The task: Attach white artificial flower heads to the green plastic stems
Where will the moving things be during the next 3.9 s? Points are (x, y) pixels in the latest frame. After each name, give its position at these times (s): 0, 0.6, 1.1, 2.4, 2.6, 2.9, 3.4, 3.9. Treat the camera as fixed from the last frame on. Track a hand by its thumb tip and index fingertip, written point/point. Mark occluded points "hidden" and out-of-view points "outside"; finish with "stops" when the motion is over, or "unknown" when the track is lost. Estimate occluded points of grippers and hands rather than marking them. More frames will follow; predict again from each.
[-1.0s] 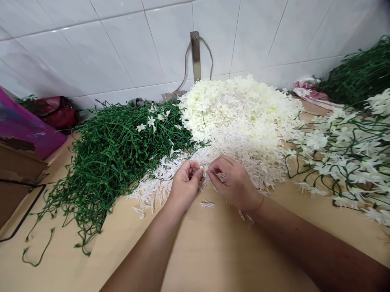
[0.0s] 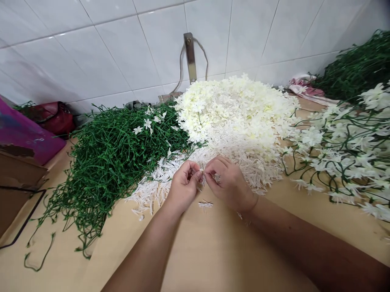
white flower head: (202, 172) (204, 169) (203, 169) (230, 150) (231, 150) (230, 151) (231, 149) (228, 156)
green plastic stem: hidden hidden hidden hidden hidden hidden (176, 115) (200, 165)
left hand: (204, 171)/(200, 173) (205, 169)/(200, 169) (203, 171)/(199, 173) (185, 153)/(186, 149) (188, 151)/(194, 147) (193, 150)/(199, 151) (178, 105)/(181, 106) (204, 160)/(204, 160)
right hand: (208, 171)/(208, 177) (205, 167)/(211, 167) (201, 172)/(201, 166) (230, 147)/(231, 149) (230, 147)/(232, 149) (228, 149)/(231, 150) (231, 148)/(231, 150) (228, 155)/(227, 155)

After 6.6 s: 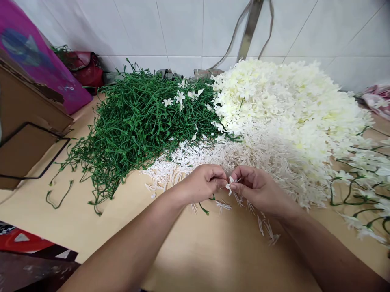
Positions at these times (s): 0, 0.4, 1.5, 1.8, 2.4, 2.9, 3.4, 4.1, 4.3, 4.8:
white flower head: (230, 185) (237, 177) (234, 181) (236, 181) (233, 179) (261, 160) (270, 164) (221, 189) (215, 204) (214, 213)
green plastic stem: (207, 199) (208, 195) (212, 193) (214, 194) (215, 195) (233, 164) (227, 156) (226, 160) (235, 196) (235, 191)
left hand: (224, 183)/(224, 190) (229, 180)/(232, 186) (230, 178)/(223, 189) (228, 179)/(222, 189) (228, 180)/(225, 189) (228, 160)/(236, 157) (209, 145)/(208, 144) (177, 134)/(180, 131) (182, 137)/(185, 135) (202, 150)/(209, 149)
right hand: (224, 186)/(232, 185) (235, 179)/(237, 177) (232, 182)/(234, 182) (231, 182)/(234, 183) (228, 181)/(236, 181) (266, 163)/(269, 163) (282, 168)/(282, 167) (238, 197)/(228, 193) (234, 202)/(223, 204) (234, 169)/(231, 166)

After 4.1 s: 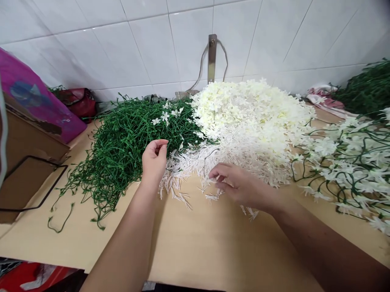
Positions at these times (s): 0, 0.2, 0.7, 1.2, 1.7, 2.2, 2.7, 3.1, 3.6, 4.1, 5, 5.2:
white flower head: (207, 183) (204, 196) (204, 203) stops
green plastic stem: (207, 159) (218, 185) (219, 183) stops
white flower head: hidden hidden hidden hidden (196, 119) (219, 159) (210, 161) (214, 164) (216, 164) (215, 165) (219, 164) (219, 165)
left hand: (167, 145)/(168, 142) (170, 147)/(173, 144) (188, 154)/(194, 153) (199, 144)/(203, 137) (198, 121)/(199, 122) (226, 165)/(222, 163) (216, 163)/(210, 160) (215, 165)/(215, 162) (213, 168)/(215, 165) (213, 164)/(212, 161) (206, 166)/(206, 166) (201, 175)/(202, 175)
right hand: (218, 184)/(210, 183) (215, 189)/(207, 192) (215, 165)/(213, 164) (231, 154)/(232, 156) (236, 152)/(234, 151) (228, 159)/(226, 159) (219, 166)/(214, 166) (219, 167)/(222, 167) (221, 169)/(222, 170) (217, 166)/(221, 163) (216, 166)/(220, 167) (214, 168)/(219, 170)

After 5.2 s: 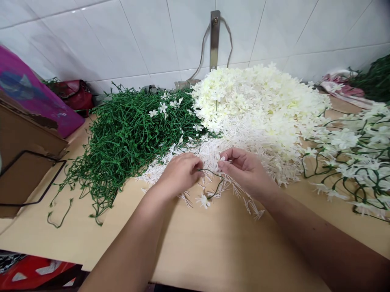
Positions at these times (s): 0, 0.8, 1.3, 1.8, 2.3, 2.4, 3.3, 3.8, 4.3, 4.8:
white flower head: (204, 200) (186, 200) (169, 199) (206, 202) (213, 198) (213, 198) (213, 200) (211, 199) (213, 193) (215, 197)
green plastic stem: (220, 177) (169, 151) (202, 176) (196, 180) (198, 181) (198, 181) (197, 184) (197, 185) (199, 186) (201, 188)
white flower head: (222, 160) (177, 222) (221, 158) (223, 160) (224, 158) (222, 160) (217, 163) (216, 164) (213, 167) (214, 170)
left hand: (202, 171)/(202, 170) (173, 137)/(169, 135) (207, 154)/(198, 155) (219, 162)/(214, 166) (218, 158)/(212, 164) (219, 157)/(213, 165) (218, 159)/(211, 167) (217, 160)/(213, 168) (213, 162)/(207, 169) (214, 165)/(207, 170)
right hand: (216, 163)/(222, 165) (179, 226)/(186, 221) (222, 157)/(228, 159) (222, 160)/(226, 163) (223, 158)/(226, 161) (222, 160)/(226, 162) (216, 163)/(220, 167) (215, 163)/(218, 168) (211, 166)/(217, 173) (211, 170)/(217, 174)

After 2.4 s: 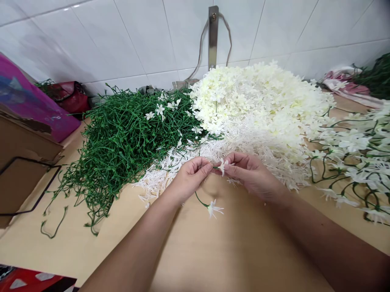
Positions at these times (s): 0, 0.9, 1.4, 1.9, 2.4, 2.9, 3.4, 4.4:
white flower head: (214, 209) (213, 211) (211, 209) (212, 202) (214, 206) (212, 207) (210, 209) (219, 202)
green plastic stem: (197, 189) (193, 192) (192, 193) (194, 193) (195, 194) (193, 193) (192, 195) (198, 192)
white flower head: (223, 166) (217, 169) (216, 170) (214, 173) (215, 176) (218, 170) stops
left hand: (220, 164)/(213, 171) (218, 165)/(211, 173) (218, 166)/(213, 175) (214, 167)/(207, 175) (214, 170)/(207, 176) (217, 165)/(212, 175) stops
right hand: (223, 166)/(227, 168) (216, 170)/(221, 173) (216, 170)/(219, 175) (211, 173)/(218, 180) (212, 176)/(218, 181) (213, 173)/(218, 176) (216, 173)/(216, 178) (213, 172)/(218, 180)

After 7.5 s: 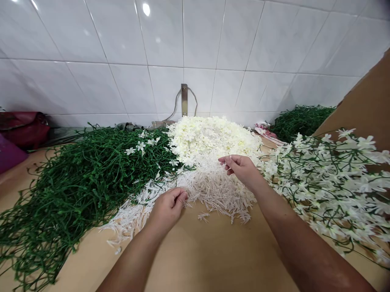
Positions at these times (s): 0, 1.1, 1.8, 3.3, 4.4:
white flower head: hidden hidden hidden (185, 153) (180, 187)
white plastic stamen piece: hidden (200, 164) (205, 162) (211, 158) (187, 184)
left hand: (186, 193)/(187, 202) (185, 193)/(185, 204) (185, 194)/(186, 203) (187, 155)/(189, 155) (185, 187)/(183, 185)
right hand: (223, 156)/(219, 164) (199, 171)/(199, 167) (204, 164)/(206, 162) (207, 160)/(208, 161) (185, 188)/(186, 189)

